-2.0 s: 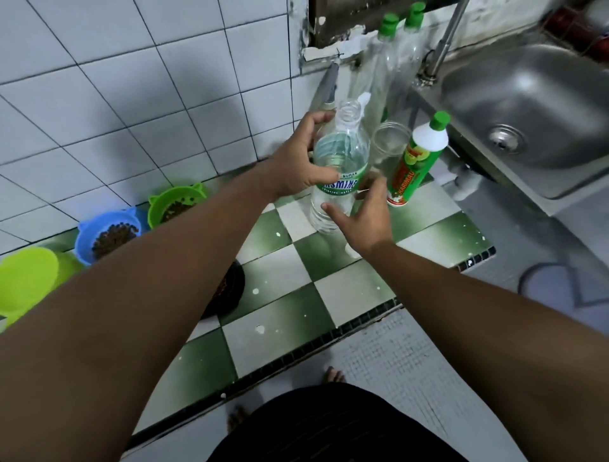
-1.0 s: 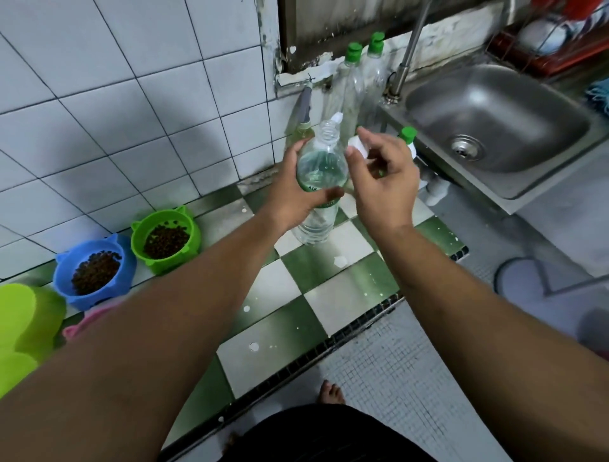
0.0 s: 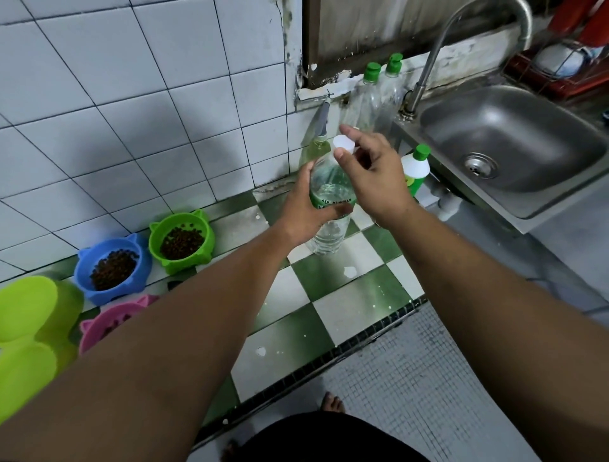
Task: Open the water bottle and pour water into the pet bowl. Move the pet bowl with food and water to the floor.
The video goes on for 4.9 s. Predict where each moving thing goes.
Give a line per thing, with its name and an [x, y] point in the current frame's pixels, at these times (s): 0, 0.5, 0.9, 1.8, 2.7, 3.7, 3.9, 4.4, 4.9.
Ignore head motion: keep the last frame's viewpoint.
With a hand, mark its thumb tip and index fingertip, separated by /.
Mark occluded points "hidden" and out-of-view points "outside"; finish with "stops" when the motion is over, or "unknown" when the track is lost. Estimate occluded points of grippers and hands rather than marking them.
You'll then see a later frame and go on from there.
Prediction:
pink cat-ear bowl of kibble: [114, 324] [114, 324] [114, 324] [114, 324] [125, 337] [133, 337] [133, 335] [103, 363] outside
black cat-ear bowl of kibble: [175, 284] [175, 284] [175, 284] [175, 284] [185, 320] [186, 318] [193, 312] [165, 333] outside
left hand: [354, 206]/[323, 163] [353, 208]/[322, 164] [350, 209]/[315, 164] [196, 254]/[180, 243] [103, 369]/[83, 354] [107, 352]/[101, 342] [102, 351]/[101, 337] [63, 391]/[53, 361] outside
right hand: [336, 150]/[340, 127] [334, 147]/[342, 137] [329, 145]/[340, 141] [220, 244]/[231, 224] [233, 301]/[236, 293] [231, 288]/[239, 282] [240, 286]/[245, 276] [217, 288]/[216, 274] [101, 388]/[90, 374]

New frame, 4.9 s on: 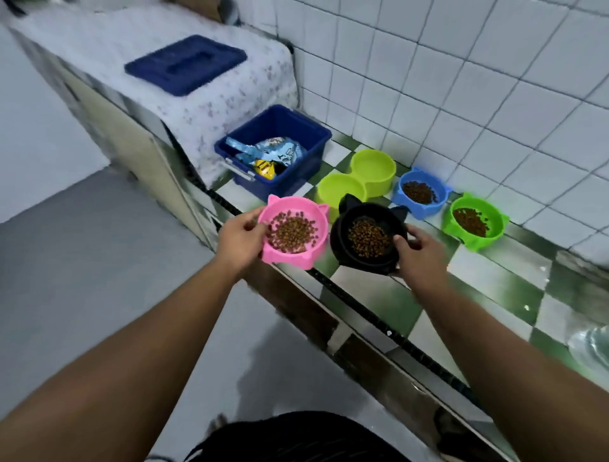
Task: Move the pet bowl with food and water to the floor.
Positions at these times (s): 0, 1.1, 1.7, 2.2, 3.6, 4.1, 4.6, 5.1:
pink cat-ear bowl of kibble: [293, 231] outside outside outside [46, 210] stops
black cat-ear bowl of kibble: [368, 236] [4, 187] outside [11, 157] [73, 196] stops
left hand: [262, 224]/[269, 209] outside outside outside [37, 216]/[36, 215] [29, 203]/[24, 204] outside outside
right hand: [396, 236]/[396, 225] [24, 173]/[28, 164] outside [19, 147]/[26, 145] [78, 188]/[82, 187] [63, 182]/[70, 180] outside outside

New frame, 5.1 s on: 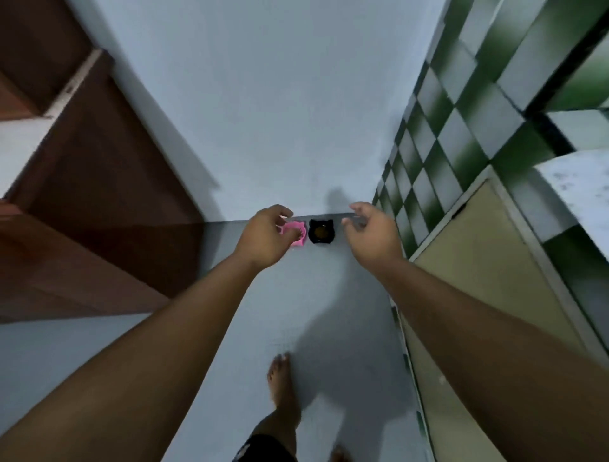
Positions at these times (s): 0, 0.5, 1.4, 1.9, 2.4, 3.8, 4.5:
left hand: [299, 227]/[293, 217] [326, 318]/[325, 302] unknown
right hand: [346, 219]/[351, 207] [434, 326]/[446, 293] unknown

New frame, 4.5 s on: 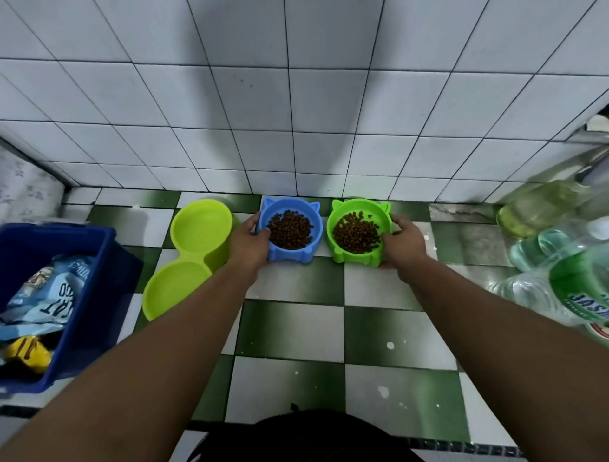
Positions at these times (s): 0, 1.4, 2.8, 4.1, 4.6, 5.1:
blue cat-ear bowl of kibble: [289, 230] outside outside outside outside outside
green cat-ear bowl of kibble: [359, 231] outside outside outside outside outside
left hand: [265, 230]/[261, 212] outside outside outside outside outside
right hand: [389, 238]/[388, 216] outside outside outside outside outside

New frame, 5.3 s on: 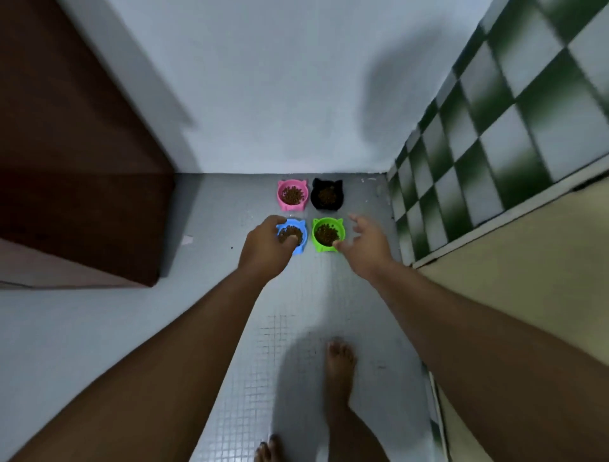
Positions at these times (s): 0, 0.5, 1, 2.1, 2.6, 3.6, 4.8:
left hand: [295, 235]/[286, 221] [309, 381]/[301, 338] unknown
right hand: [332, 244]/[348, 218] [439, 390]/[478, 306] unknown

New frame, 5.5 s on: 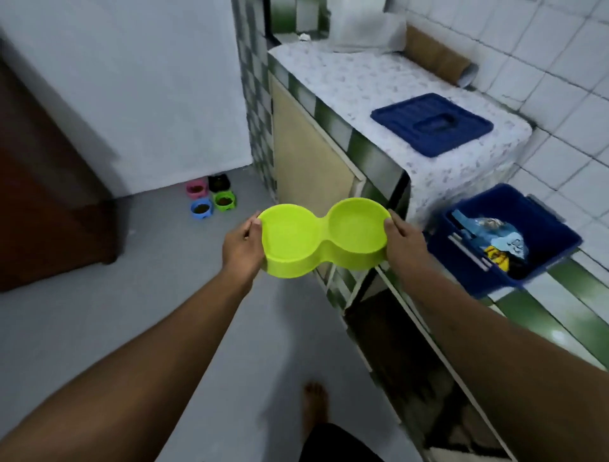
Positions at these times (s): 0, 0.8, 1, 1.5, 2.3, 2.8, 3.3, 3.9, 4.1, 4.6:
lime double pet bowl: [324, 234] [192, 175] [176, 167] [154, 169] [166, 207] [169, 214] stops
left hand: [256, 220]/[262, 216] [135, 166]/[139, 165] [123, 159]/[127, 156] [119, 171]/[118, 170] [153, 214]/[149, 213] [163, 214]/[159, 220] [165, 215]/[153, 221] [151, 143]/[142, 139] [139, 119]/[132, 116] [125, 93]/[119, 82]
right hand: [387, 219]/[386, 211] [224, 148]/[225, 145] [202, 138]/[205, 136] [167, 138]/[167, 137] [170, 185]/[169, 187] [168, 195]/[167, 193] [166, 194]/[170, 189] [168, 134]/[167, 130] [166, 110]/[168, 103] [162, 82]/[169, 72]

